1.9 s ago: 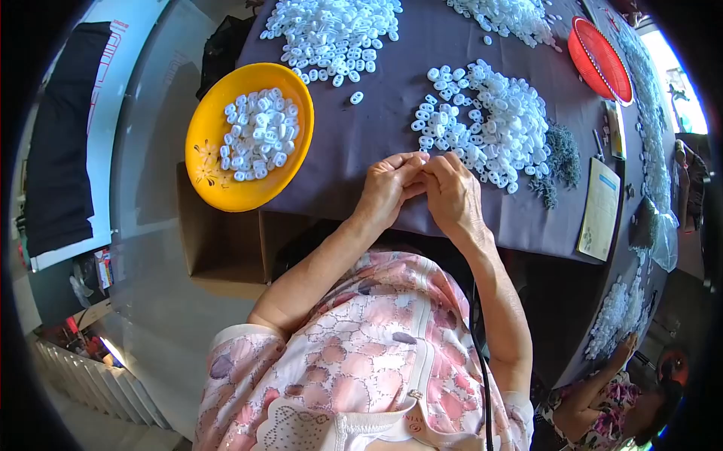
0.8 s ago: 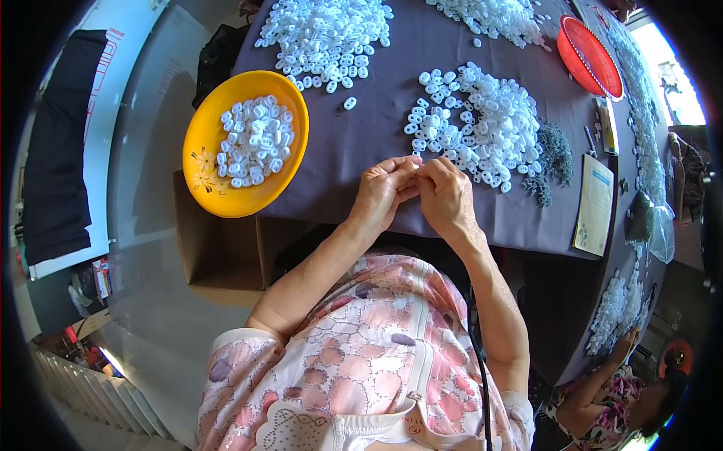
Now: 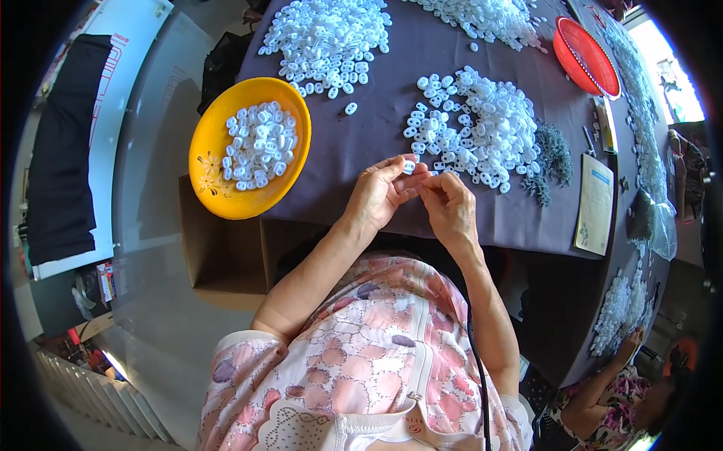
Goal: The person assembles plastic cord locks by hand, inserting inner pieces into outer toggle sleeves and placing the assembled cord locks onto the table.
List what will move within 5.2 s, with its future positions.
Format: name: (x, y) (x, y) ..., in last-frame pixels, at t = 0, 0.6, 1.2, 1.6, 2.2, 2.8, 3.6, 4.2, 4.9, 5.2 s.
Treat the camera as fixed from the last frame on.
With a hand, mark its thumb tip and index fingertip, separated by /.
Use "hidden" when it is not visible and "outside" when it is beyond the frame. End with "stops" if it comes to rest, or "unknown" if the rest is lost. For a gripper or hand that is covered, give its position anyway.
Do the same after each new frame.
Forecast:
right hand: (425, 188)/(427, 185) (421, 181)/(424, 177) (418, 178)/(420, 175) (422, 177)/(420, 174) (417, 175)/(424, 173) (418, 173)/(421, 175) (424, 174)/(422, 173) (423, 172)/(421, 174) stops

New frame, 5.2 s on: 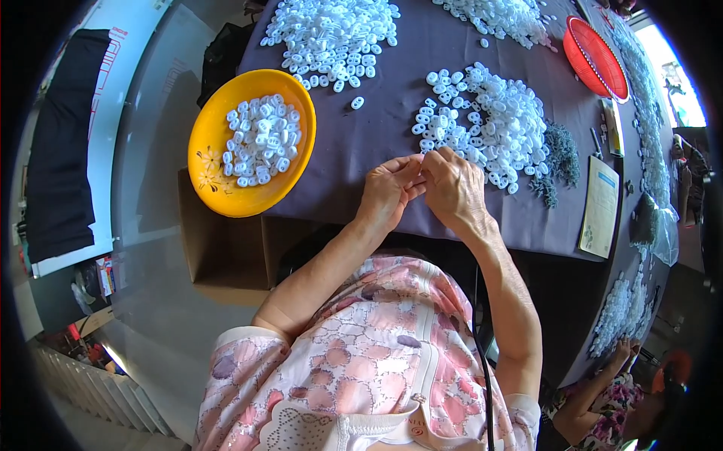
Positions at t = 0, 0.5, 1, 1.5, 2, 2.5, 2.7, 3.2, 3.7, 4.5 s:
left hand: (413, 158)/(424, 158) (412, 158)/(424, 158) (408, 158)/(421, 158) (410, 159)/(421, 160) (407, 158)/(421, 158) (409, 157)/(420, 160) (406, 163)/(418, 167) (418, 174)/(419, 183) stops
right hand: (427, 172)/(430, 169) (427, 177)/(428, 174) (427, 172)/(430, 170) (430, 176)/(430, 177) (436, 183)/(442, 180) (425, 172)/(429, 167) (427, 171)/(430, 166) (425, 169)/(430, 167) (428, 163)/(431, 165) (436, 175)/(436, 173)

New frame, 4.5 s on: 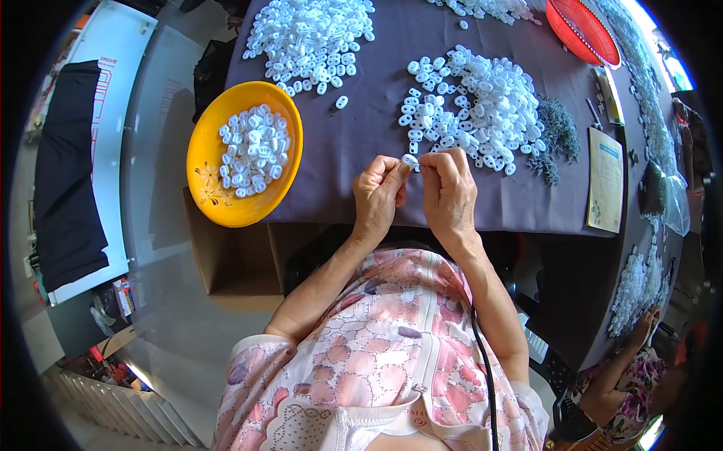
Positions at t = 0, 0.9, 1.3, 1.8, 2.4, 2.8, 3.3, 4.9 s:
left hand: (406, 162)/(406, 173) (413, 170)/(409, 176) (412, 167)/(410, 176) (413, 169)/(411, 177) (414, 174)/(412, 174) (414, 168)/(410, 170) (414, 169)/(411, 173) (382, 156)/(401, 148)
right hand: (427, 165)/(426, 162) (426, 169)/(426, 171) (429, 172)/(427, 171) (428, 169)/(428, 172) (426, 172)/(425, 176) (426, 173)/(425, 172) (426, 168)/(429, 171) (406, 171)/(407, 171)

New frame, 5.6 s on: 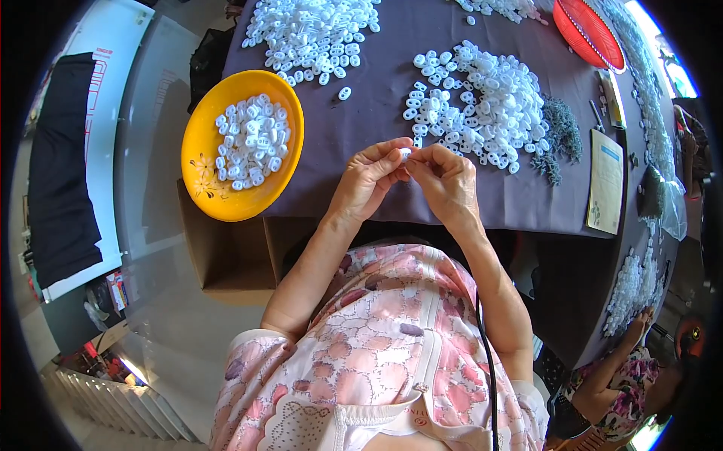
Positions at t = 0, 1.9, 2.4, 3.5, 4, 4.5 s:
right hand: (413, 163)/(414, 162) (417, 154)/(418, 153) (416, 154)/(418, 156) (413, 154)/(415, 157) (418, 149)/(419, 153) (414, 151)/(416, 148)

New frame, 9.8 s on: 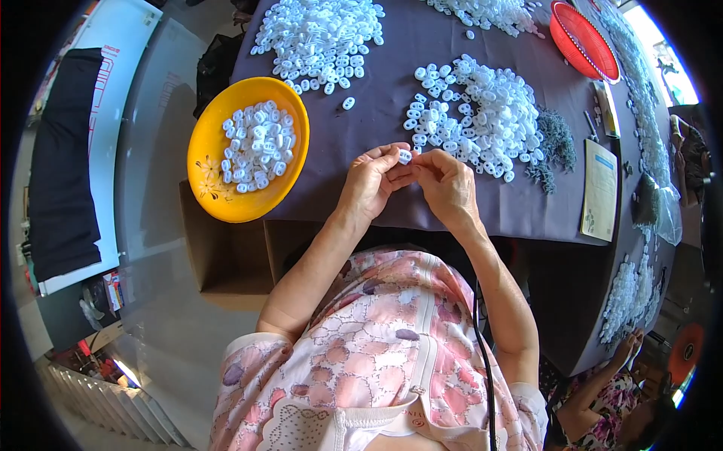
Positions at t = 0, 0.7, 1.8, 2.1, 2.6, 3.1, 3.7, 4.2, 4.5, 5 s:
left hand: (393, 150)/(405, 147) (400, 151)/(409, 148) (405, 150)/(412, 150) (406, 151)/(413, 150) (403, 154)/(415, 150) (395, 151)/(406, 146) (397, 151)/(407, 152) (394, 152)/(404, 152) (398, 162)/(409, 163) (402, 162)/(408, 159)
right hand: (419, 168)/(419, 164) (420, 162)/(421, 161) (420, 159)/(422, 159) (420, 162)/(420, 161) (419, 161)/(420, 158) (416, 159)/(416, 157) (415, 153)/(413, 151) (413, 152)/(413, 150) (415, 150)/(413, 149) (412, 156)/(409, 154)

